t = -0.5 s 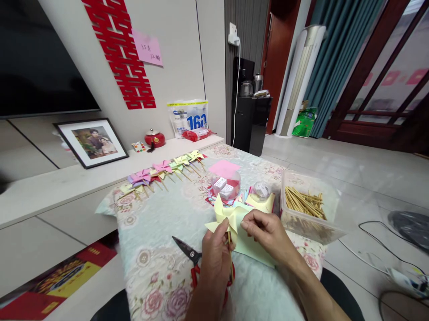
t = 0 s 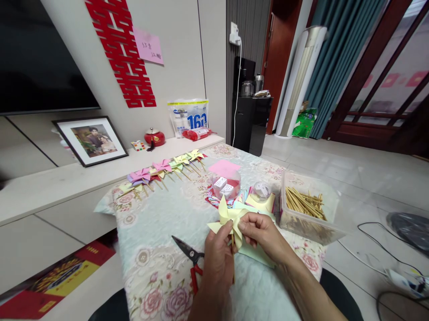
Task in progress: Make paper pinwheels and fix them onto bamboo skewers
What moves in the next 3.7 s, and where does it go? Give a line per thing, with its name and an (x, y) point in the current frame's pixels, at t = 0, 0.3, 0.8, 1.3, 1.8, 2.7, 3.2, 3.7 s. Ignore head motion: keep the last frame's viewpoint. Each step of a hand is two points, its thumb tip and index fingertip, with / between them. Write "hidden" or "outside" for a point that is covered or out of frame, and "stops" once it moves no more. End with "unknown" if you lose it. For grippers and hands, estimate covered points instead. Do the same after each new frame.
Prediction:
yellow paper pinwheel on a bamboo skewer: (230, 222) (226, 222) (219, 216) (220, 210) (223, 208) (227, 203) (232, 211) (230, 213)
left hand: (238, 221)/(237, 223) (232, 219)/(232, 220) (223, 213)/(228, 213) (211, 213)/(215, 207) (222, 219)/(218, 217) (213, 220)/(210, 204) (223, 223)/(222, 215) (226, 223)/(225, 221)
right hand: (237, 223)/(240, 232) (239, 220)/(242, 233) (231, 260)/(234, 262) (224, 259)/(231, 259) (227, 257)/(234, 257) (255, 222)/(262, 237) (270, 221)/(273, 234) (270, 223)/(272, 235)

